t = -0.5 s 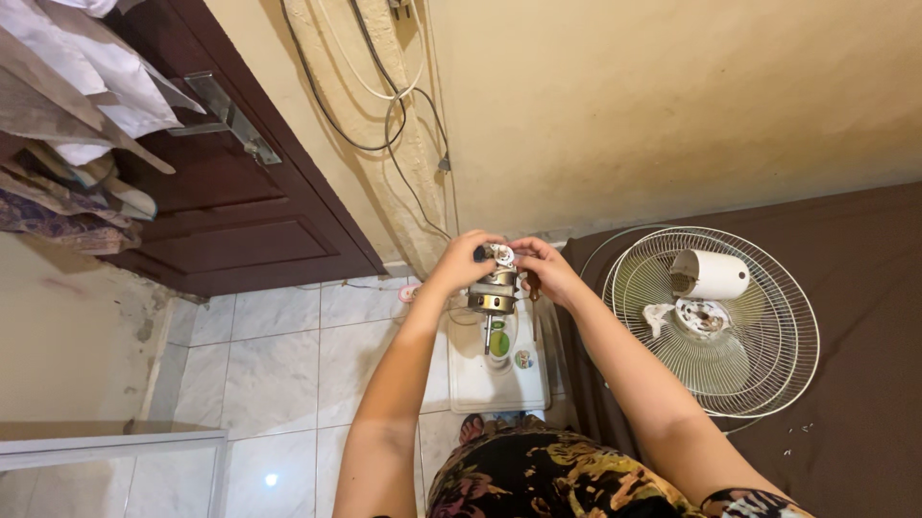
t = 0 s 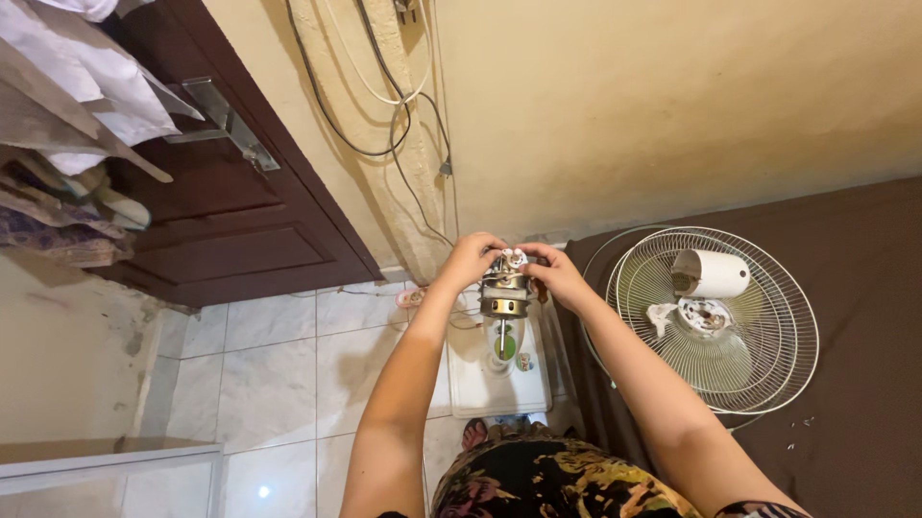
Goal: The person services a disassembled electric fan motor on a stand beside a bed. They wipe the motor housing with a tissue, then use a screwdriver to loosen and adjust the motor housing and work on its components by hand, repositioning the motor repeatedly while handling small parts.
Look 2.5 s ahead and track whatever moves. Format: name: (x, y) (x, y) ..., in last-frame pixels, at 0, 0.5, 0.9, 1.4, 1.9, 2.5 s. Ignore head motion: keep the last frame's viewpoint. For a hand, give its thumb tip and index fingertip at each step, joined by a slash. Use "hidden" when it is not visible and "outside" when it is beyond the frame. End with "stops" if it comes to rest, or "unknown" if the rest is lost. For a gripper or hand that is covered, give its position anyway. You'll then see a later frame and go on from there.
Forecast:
metal fan motor: (504, 296) (524, 295) (530, 296) (529, 293) (527, 294) (518, 302)
left hand: (502, 251)/(506, 244) (519, 251)/(525, 246) (525, 252)/(531, 247) (524, 252)/(531, 244) (526, 259)/(525, 249) (518, 266)/(518, 254)
right hand: (520, 266)/(513, 249) (541, 265)/(532, 248) (545, 265)/(537, 249) (541, 262)/(534, 248) (541, 258)/(533, 249) (535, 266)/(528, 259)

